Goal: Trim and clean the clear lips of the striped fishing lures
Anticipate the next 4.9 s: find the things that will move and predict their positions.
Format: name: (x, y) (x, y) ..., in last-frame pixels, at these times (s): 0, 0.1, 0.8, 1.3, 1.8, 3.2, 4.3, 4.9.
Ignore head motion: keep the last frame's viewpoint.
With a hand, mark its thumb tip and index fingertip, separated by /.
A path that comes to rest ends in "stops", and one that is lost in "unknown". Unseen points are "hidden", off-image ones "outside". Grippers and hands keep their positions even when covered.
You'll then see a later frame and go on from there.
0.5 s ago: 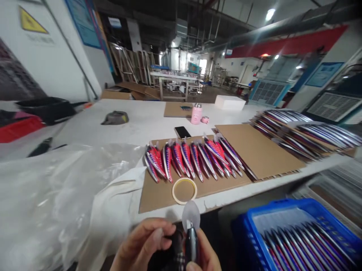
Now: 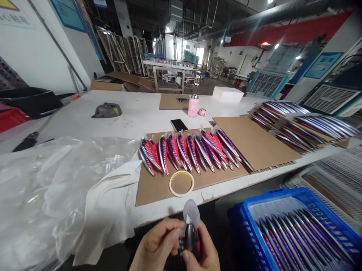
striped fishing lure with clear lip: (191, 236) (192, 238) (191, 238) (191, 242) (189, 245) (190, 249) (187, 242) (188, 248)
left hand: (180, 229)/(183, 230) (182, 230)/(183, 227) (183, 228)/(182, 227) (181, 232)/(187, 235) (176, 232)/(178, 239) (178, 232)/(177, 242) (172, 231)/(179, 226) (177, 238)/(179, 237)
right hand: (185, 252)/(193, 221) (186, 251)/(194, 222) (188, 255)/(193, 225) (189, 263)/(189, 225) (186, 266)/(190, 227) outside/(189, 233) (186, 265)/(188, 227) (179, 258)/(179, 234)

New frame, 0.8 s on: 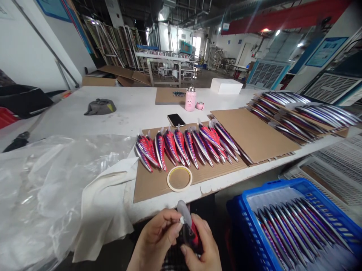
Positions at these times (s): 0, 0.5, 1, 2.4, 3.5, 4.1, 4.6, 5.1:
striped fishing lure with clear lip: (189, 232) (189, 236) (188, 238) (188, 242) (186, 235) (186, 241) stops
left hand: (181, 223)/(180, 221) (179, 227)/(184, 230) (173, 227)/(175, 234) (176, 227)/(175, 236) (170, 225)/(177, 221) (176, 232)/(177, 231) stops
right hand: (187, 247)/(191, 218) (187, 256)/(188, 219) (185, 259)/(188, 221) (180, 263)/(187, 227) (185, 257)/(187, 221) (177, 251)/(177, 228) (177, 259)/(178, 229) (177, 262)/(178, 230)

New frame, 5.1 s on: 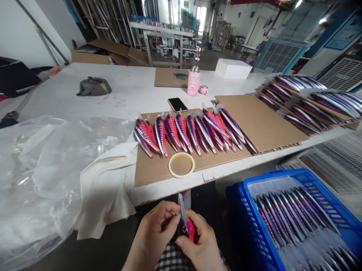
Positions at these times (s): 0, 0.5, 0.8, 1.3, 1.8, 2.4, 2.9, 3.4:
left hand: (176, 217)/(178, 214) (179, 217)/(179, 216) (178, 217)/(178, 216) (177, 216)/(180, 222) (176, 218)/(179, 222) (175, 220)/(173, 225) (175, 220)/(173, 218) (180, 225)/(171, 226)
right hand: (179, 241)/(179, 213) (179, 241)/(179, 213) (178, 241)/(178, 213) (180, 239)/(179, 212) (181, 242)/(179, 215) (180, 244)/(177, 217) (180, 247)/(176, 219) (180, 250)/(175, 223)

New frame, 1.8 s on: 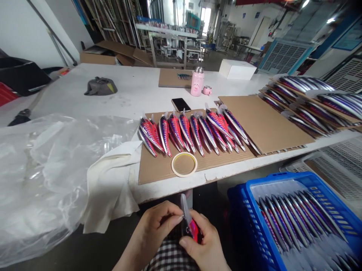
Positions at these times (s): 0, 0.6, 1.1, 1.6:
left hand: (178, 216)/(181, 221) (177, 218)/(175, 223) (178, 218)/(176, 216) (182, 224)/(174, 224)
right hand: (183, 241)/(182, 214) (182, 242)/(179, 215) (182, 245)/(178, 218) (182, 249)/(177, 221)

